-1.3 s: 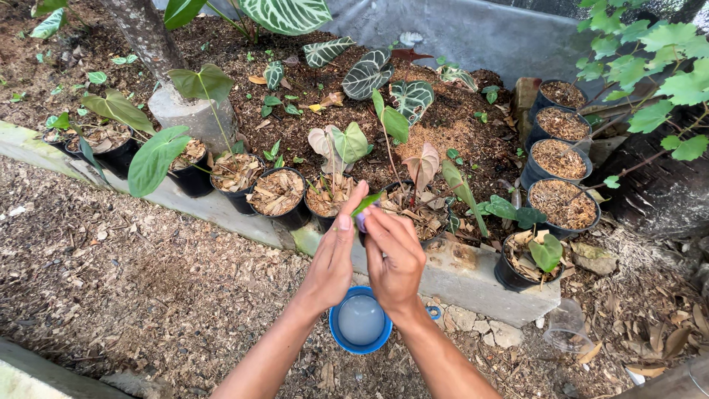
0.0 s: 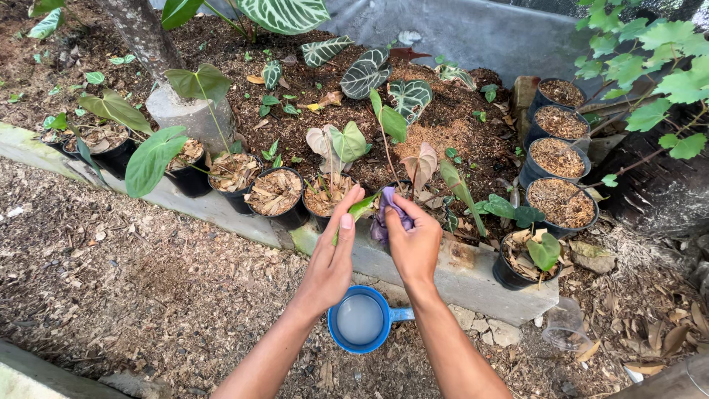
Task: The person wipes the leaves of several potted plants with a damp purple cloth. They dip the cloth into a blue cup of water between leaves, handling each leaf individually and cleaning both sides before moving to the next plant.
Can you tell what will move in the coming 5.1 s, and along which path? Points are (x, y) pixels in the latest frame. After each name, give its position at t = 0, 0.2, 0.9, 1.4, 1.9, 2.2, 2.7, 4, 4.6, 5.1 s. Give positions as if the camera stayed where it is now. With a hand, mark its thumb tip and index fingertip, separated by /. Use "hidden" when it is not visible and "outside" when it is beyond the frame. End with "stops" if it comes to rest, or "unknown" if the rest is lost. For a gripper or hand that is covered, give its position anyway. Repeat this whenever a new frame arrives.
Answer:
purple cloth: (388, 214) (382, 217) (394, 221) (372, 234) (358, 242) (359, 221) (372, 230) (391, 225) (383, 224) (372, 228)
glossy green heart-shaped leaf: (358, 211) (360, 207) (353, 211) (349, 211) (352, 207) (355, 209) (360, 209) (345, 205) (349, 209) (343, 213)
left hand: (347, 217)/(357, 190) (349, 219)/(357, 191) (336, 211)/(350, 184) (331, 212)/(348, 186) (334, 213)/(351, 188) (336, 214)/(357, 190) (344, 214)/(362, 191) (356, 243)/(355, 207) (353, 243)/(361, 213) (356, 248)/(360, 206)
right hand: (389, 210)/(390, 195) (381, 212)/(383, 198) (399, 216)/(401, 203) (376, 232)/(376, 218) (353, 242)/(352, 221) (362, 226)/(361, 209) (371, 225)/(372, 208) (399, 224)/(400, 207) (387, 219)/(386, 205) (373, 226)/(369, 210)

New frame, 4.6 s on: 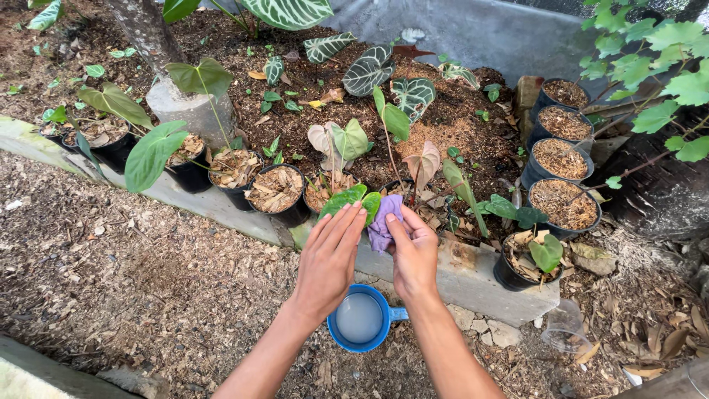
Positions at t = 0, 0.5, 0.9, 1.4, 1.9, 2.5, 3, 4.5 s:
purple cloth: (384, 222) (373, 225) (377, 223) (391, 219) (388, 218) (358, 246) (358, 244) (276, 210)
glossy green heart-shaped leaf: (350, 205) (344, 209) (347, 207) (345, 217) (352, 216) (352, 211) (354, 210) (323, 237)
left hand: (354, 240)/(363, 210) (357, 246)/(361, 203) (371, 262)/(350, 201) (305, 243)/(324, 207) (349, 256)/(363, 219) (344, 244)/(347, 202) (345, 240)/(347, 196) (265, 206)/(276, 196)
right hand: (389, 216)/(388, 202) (374, 223)/(371, 206) (382, 219)/(378, 205) (399, 214)/(395, 199) (393, 213)/(388, 198) (358, 239)/(351, 226) (351, 238)/(349, 222) (335, 258)/(330, 224)

